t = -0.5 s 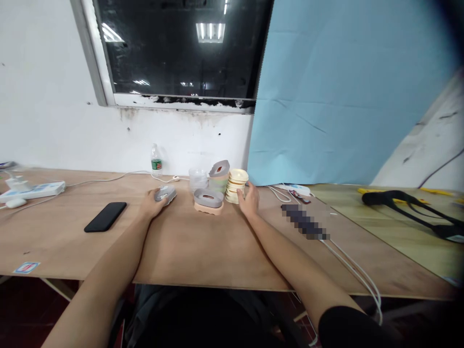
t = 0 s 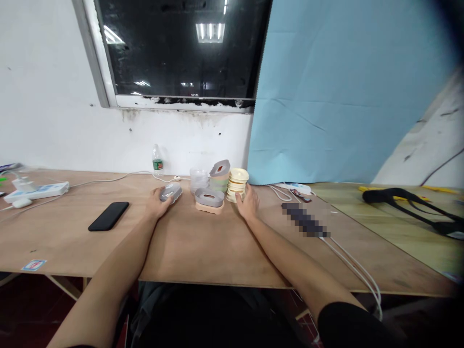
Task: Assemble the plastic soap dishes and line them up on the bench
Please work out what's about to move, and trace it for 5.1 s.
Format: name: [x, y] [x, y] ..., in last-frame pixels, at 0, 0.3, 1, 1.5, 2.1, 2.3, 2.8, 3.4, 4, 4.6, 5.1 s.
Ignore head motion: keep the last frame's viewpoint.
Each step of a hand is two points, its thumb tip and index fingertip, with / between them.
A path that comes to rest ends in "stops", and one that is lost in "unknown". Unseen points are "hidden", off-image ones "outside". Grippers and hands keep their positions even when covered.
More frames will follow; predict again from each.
gray slotted soap tray: [171, 193] [169, 194] [201, 203] [200, 202] [204, 200] [205, 201] [205, 202] [196, 204] [195, 206] [194, 207] [200, 204]
clear lid with sticker: [171, 190] [169, 191] [201, 198] [201, 198] [206, 200] [207, 201] [206, 200] [199, 196] [197, 159] [195, 171] [198, 170]
left hand: [172, 198]/[165, 189] [170, 197]/[164, 189] [195, 213]/[193, 190] [197, 213]/[183, 188] [202, 218]/[193, 193] [199, 217]/[191, 193] [195, 213]/[193, 193] [179, 198]/[185, 186] [186, 200]/[188, 188] [189, 201]/[190, 190] [190, 202]/[193, 195]
right hand: [237, 194]/[246, 185] [235, 194]/[245, 185] [210, 212]/[215, 191] [210, 213]/[214, 191] [213, 217]/[217, 194] [216, 217]/[219, 194] [222, 208]/[219, 196] [213, 198]/[212, 192] [209, 162]/[207, 162] [198, 170]/[199, 173] [214, 212]/[210, 203]

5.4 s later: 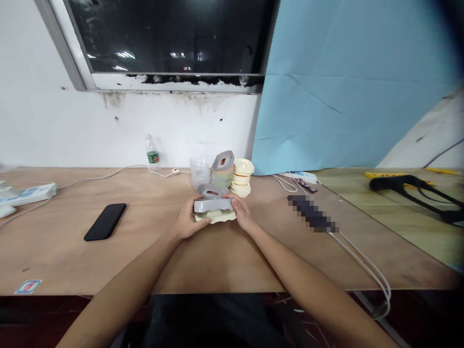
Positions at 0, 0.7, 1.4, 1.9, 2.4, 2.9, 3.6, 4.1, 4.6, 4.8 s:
cream soap dish base: [215, 216] [214, 221] [214, 221] [214, 221] [208, 212] [203, 204] [229, 183] [237, 172] [244, 164] [244, 164]
gray slotted soap tray: [213, 204] [214, 205] [217, 193] [211, 190] stops
left hand: [209, 221]/[203, 197] [202, 212]/[202, 198] [204, 207]/[196, 192] [205, 210]/[206, 207] [187, 197]/[199, 205] [191, 198]/[195, 199] [194, 201]/[196, 193] [199, 206]/[201, 202] [192, 203]/[187, 197] [193, 208]/[184, 197]
right hand: [232, 199]/[223, 198] [233, 208]/[225, 194] [238, 185]/[229, 193] [225, 198]/[225, 193] [217, 214]/[215, 212] [222, 206]/[219, 204] [244, 188]/[245, 192] unknown

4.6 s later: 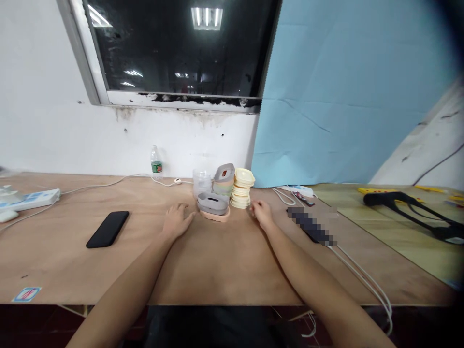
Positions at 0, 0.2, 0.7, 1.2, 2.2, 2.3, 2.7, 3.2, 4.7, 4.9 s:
cream soap dish base: [244, 176] [244, 176] [244, 176] [244, 176] [244, 176] [244, 176] [244, 176] [244, 176] [253, 162] [252, 165]
left hand: [194, 212]/[189, 205] [195, 217]/[186, 206] [198, 223]/[189, 212] [200, 226]/[189, 212] [200, 226]/[189, 213] [200, 226]/[189, 213] [200, 226]/[189, 213] [195, 214]/[183, 200] [193, 199]/[187, 188] [198, 202]/[192, 190]
right hand: [252, 197]/[253, 203] [240, 206]/[242, 209] [231, 213]/[229, 214] [231, 215]/[229, 210] [231, 215]/[228, 211] [231, 215]/[228, 211] [231, 215]/[228, 211] [232, 217]/[230, 208] [254, 177]/[255, 176] [254, 186]/[261, 185]

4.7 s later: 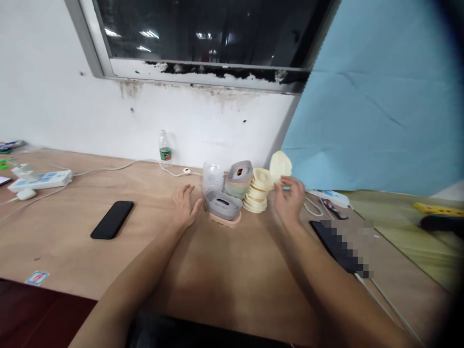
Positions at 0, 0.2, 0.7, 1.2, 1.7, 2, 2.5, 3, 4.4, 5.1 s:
cream soap dish base: [281, 167] [280, 178] [218, 247] [213, 251] [219, 260] [219, 260] [219, 260] [219, 260] hidden hidden
gray slotted soap tray: [223, 204] [223, 204] [223, 204] [223, 204] [221, 205] [225, 201] [223, 223] [220, 242] [217, 249] [217, 249]
clear lid with sticker: [213, 170] [213, 170] [213, 170] [213, 170] [213, 170] [213, 170] [213, 170] [213, 170] [215, 174] [217, 211]
left hand: [200, 200]/[194, 187] [204, 206]/[199, 191] [214, 234]/[217, 225] [213, 235]/[213, 236] [216, 239]/[216, 239] [216, 234]/[218, 231] [206, 224]/[203, 201] [209, 230]/[205, 232] [211, 179]/[214, 169] [198, 207]/[196, 196]
right hand: [276, 185]/[278, 183] [276, 202]/[286, 201] [233, 233]/[238, 237] [229, 241]/[240, 250] [233, 221]/[234, 208] [234, 222]/[236, 215] [241, 229]/[241, 218] [233, 229]/[228, 228] [229, 239]/[223, 235] [243, 226]/[235, 219]

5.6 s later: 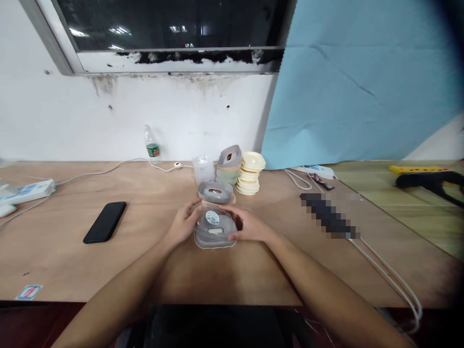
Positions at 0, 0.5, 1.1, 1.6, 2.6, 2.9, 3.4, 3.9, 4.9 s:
cream soap dish base: [253, 160] [253, 160] [253, 160] [253, 160] [253, 160] [253, 160] [257, 155] [196, 221] [203, 236]
gray slotted soap tray: [215, 232] [217, 229] [216, 224] [207, 223] [166, 194] [153, 186] [151, 191] stops
clear lid with sticker: [215, 222] [217, 224] [216, 220] [207, 218] [166, 191] [152, 182] [150, 186] stops
left hand: [202, 205]/[202, 199] [207, 216]/[207, 212] [210, 220]/[202, 214] [196, 204]/[193, 202] [175, 201]/[175, 191] [159, 195]/[153, 183] [197, 209]/[194, 197] [178, 191]/[184, 193] [197, 210]/[192, 189]
right hand: [227, 238]/[221, 205] [228, 246]/[216, 205] [226, 240]/[219, 203] [222, 232]/[217, 210] [259, 183]/[267, 175] [256, 174]/[272, 161] [258, 170]/[262, 164] [218, 234]/[214, 227] [225, 211]/[231, 203]

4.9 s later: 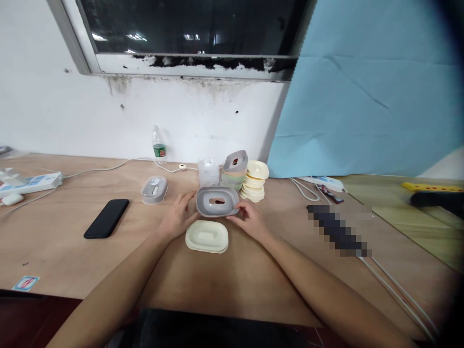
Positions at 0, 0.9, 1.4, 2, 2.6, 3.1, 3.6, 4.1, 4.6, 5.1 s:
gray slotted soap tray: [218, 201] [206, 234] [208, 228] [206, 228] [207, 231] [206, 229] [205, 228] [210, 230] [168, 182] [151, 181]
clear lid with sticker: [209, 166] [209, 166] [209, 166] [205, 167] [211, 213] [208, 223] [207, 222] [212, 223] [169, 177] [152, 176]
left hand: [199, 213]/[196, 192] [196, 236]/[180, 233] [198, 218]/[186, 228] [197, 215]/[189, 224] [200, 210]/[197, 194] [201, 216]/[197, 212] [202, 222]/[204, 207] [200, 246]/[212, 211] [174, 195]/[160, 173] [161, 187]/[138, 176]
right hand: [228, 217]/[234, 209] [216, 221]/[214, 226] [218, 186]/[215, 182] [206, 168]/[204, 160] [230, 209]/[231, 199] [222, 216]/[219, 213] [223, 217]/[219, 213] [228, 212]/[227, 223] [227, 211]/[226, 217] [223, 213]/[222, 217]

